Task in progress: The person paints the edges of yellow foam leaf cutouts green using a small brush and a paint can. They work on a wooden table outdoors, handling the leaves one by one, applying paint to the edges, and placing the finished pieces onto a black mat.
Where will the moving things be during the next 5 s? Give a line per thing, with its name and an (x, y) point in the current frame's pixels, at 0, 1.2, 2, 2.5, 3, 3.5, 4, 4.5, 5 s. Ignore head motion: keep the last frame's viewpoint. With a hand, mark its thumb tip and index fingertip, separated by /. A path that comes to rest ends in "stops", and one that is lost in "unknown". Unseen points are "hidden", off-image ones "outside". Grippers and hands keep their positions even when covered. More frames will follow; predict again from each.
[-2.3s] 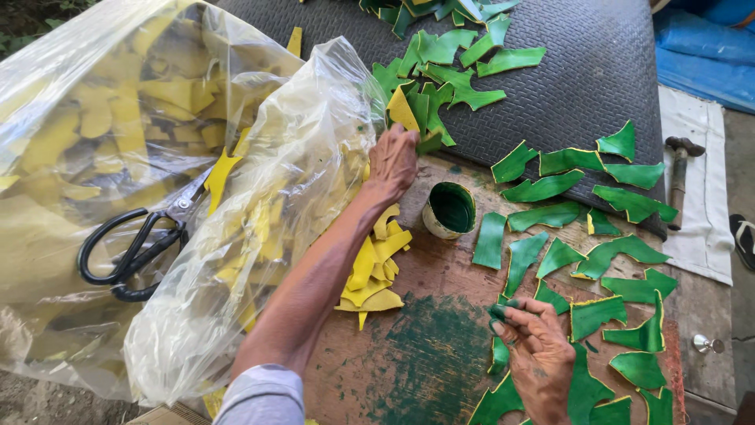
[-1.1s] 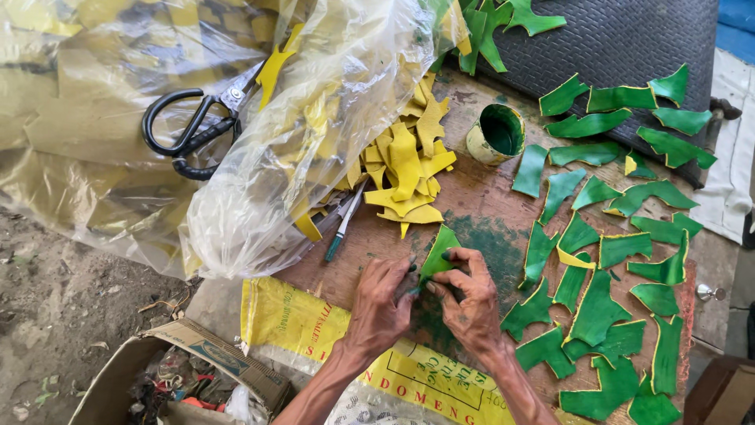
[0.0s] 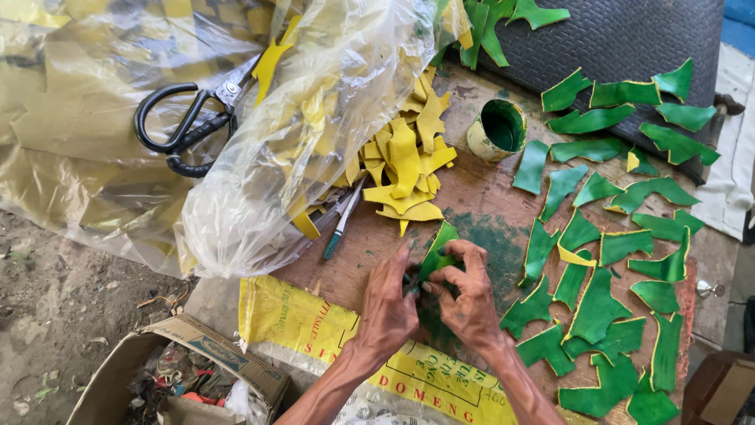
triangular green foam piece: (439, 250) (443, 255) (446, 250) (452, 271) (457, 262) stops
small green-stained paint sponge: (427, 283) hidden (438, 270) hidden hidden hidden hidden hidden hidden
left hand: (408, 295)/(408, 242) (425, 288)/(413, 243) (422, 285)/(418, 240) (428, 295)/(428, 255) (429, 293)/(429, 254) (428, 295)/(430, 259) (430, 295)/(431, 259) stops
right hand: (429, 289)/(434, 279) (463, 251)/(475, 249) (437, 279)/(448, 276) (464, 257)/(475, 257) (441, 274)/(451, 275) (480, 253)/(492, 251) (480, 258)/(492, 255) (461, 272)/(474, 275) (477, 281)/(490, 280)

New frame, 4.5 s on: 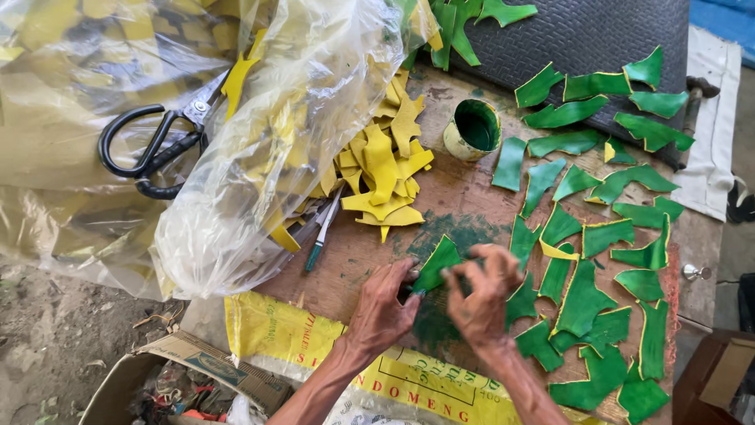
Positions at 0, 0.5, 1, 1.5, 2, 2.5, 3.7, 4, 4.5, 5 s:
right hand: (441, 272)/(454, 275) (458, 279)/(470, 278) (464, 261)/(477, 262) (425, 289)/(434, 284) (449, 243)/(464, 244) (439, 268)/(451, 266) (432, 288)/(440, 283) (423, 292)/(429, 283) (457, 237)/(470, 237) (434, 287)/(443, 283)

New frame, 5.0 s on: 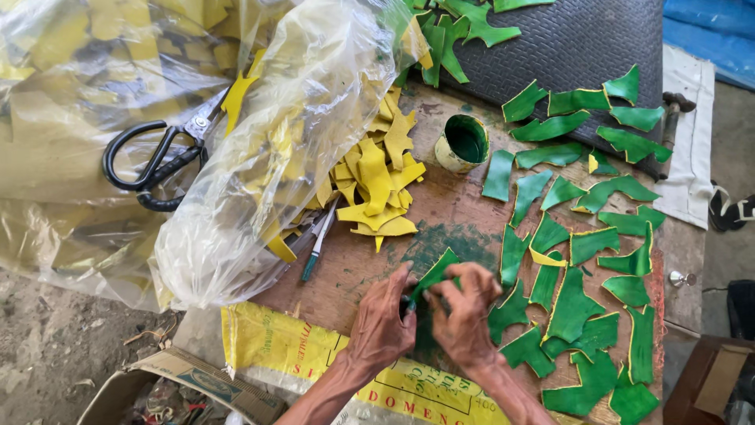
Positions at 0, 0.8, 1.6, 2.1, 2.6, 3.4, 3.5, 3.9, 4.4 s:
triangular green foam piece: (435, 273) (445, 281) (610, 91) (611, 75) stops
long notched green foam piece: hidden hidden outside outside outside (532, 2) (518, 34) (516, 23) (480, 174)
wide green foam strip: (523, 2) (523, 2) (523, 2) (523, 2) (552, 22) (478, 56) stops
left hand: (407, 311)/(406, 261) (429, 313)/(423, 265) (586, 114)/(610, 63) (562, 18)/(561, 11) (529, 69)/(551, 34) (479, 47)/(494, 26) (460, 61)/(478, 45) (467, 50)/(483, 30) (441, 218)/(440, 191)
right hand: (427, 297)/(435, 293) (485, 290)/(495, 287) (553, 247)/(568, 247) (529, 266)/(545, 265) (533, 263)/(545, 263) unknown

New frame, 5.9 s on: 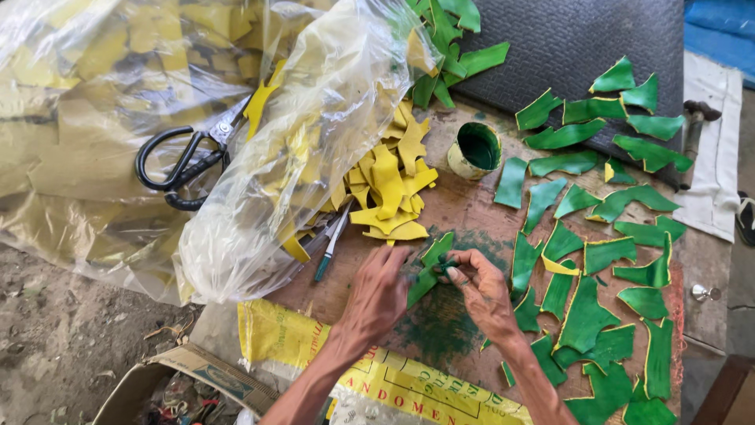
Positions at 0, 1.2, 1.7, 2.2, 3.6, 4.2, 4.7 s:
long notched green foam piece: (429, 267) (440, 246) (442, 251) (440, 244) (424, 262) (417, 270) (415, 270)
small green-stained paint sponge: (445, 269) (460, 266) (492, 168) (476, 165) (440, 276) (414, 301) (416, 289)
left hand: (409, 285)/(411, 253) (429, 276)/(422, 245) (415, 266)/(413, 249) (414, 263)/(412, 252) (398, 311)/(408, 292) (391, 301)/(396, 284) (400, 313)/(389, 266)
right hand: (449, 273)/(445, 263) (466, 271)/(463, 263) (489, 176)/(494, 167) (485, 171)/(477, 160) (436, 286)/(440, 279) (417, 300)/(425, 294) (416, 294)/(424, 288)

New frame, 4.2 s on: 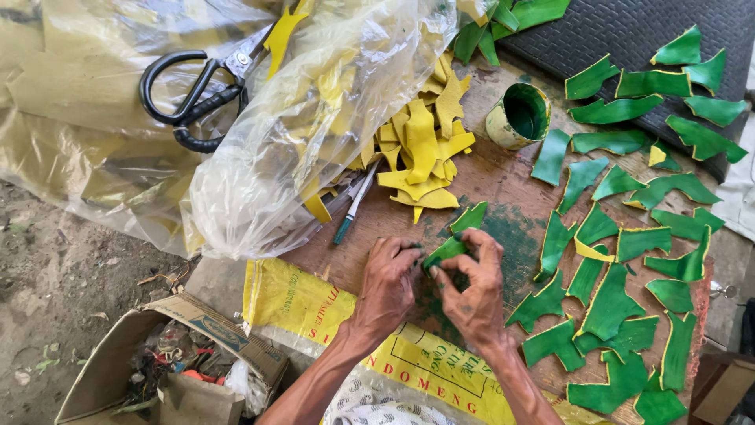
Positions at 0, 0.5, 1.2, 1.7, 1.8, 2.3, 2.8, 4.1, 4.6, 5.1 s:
long notched green foam piece: (455, 236) (453, 236) (453, 236) (454, 236) (452, 237) (457, 234) (452, 243) stops
small green-stained paint sponge: (434, 268) (437, 256) (440, 251) hidden hidden hidden hidden hidden hidden hidden
left hand: (410, 266)/(418, 249) (419, 279)/(414, 229) (427, 278)/(417, 225) (428, 280)/(418, 230) (429, 281)/(418, 232) (431, 282)/(421, 235) (426, 287)/(420, 240) (436, 275)/(430, 233) (437, 274)/(431, 236) (437, 274)/(431, 242)
right hand: (437, 268)/(447, 263) (437, 262)/(447, 256) (440, 254)/(451, 250) (445, 249)/(458, 245) (460, 230)/(476, 233) (440, 253)/(453, 255) (491, 237)/(505, 233) (468, 226)/(481, 227) (448, 236)/(459, 235) (464, 234)/(478, 233)

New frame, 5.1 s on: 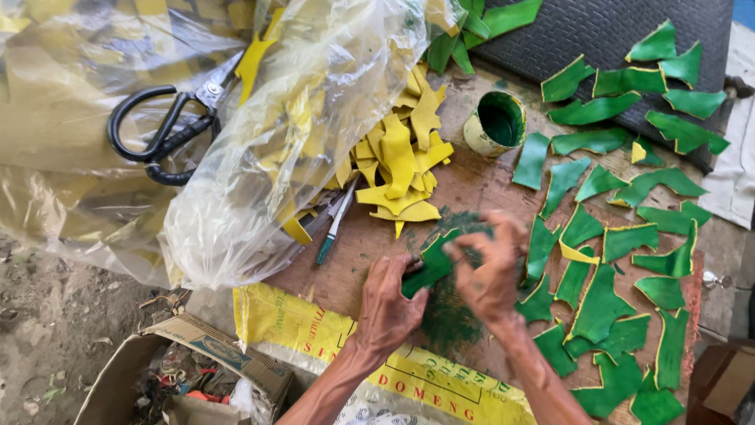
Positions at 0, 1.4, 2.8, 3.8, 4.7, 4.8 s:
long notched green foam piece: (432, 262) (437, 260) (442, 256) stops
left hand: (424, 291)/(414, 260) (406, 303)/(401, 261) (410, 302)/(398, 248) (415, 298)/(397, 243) (413, 296)/(403, 251) (414, 296)/(403, 253)
right hand: (448, 249)/(462, 247) (431, 283)/(441, 277) (444, 262)/(454, 260) (437, 264)/(450, 266) (458, 244)/(470, 241) (473, 226)/(487, 226)

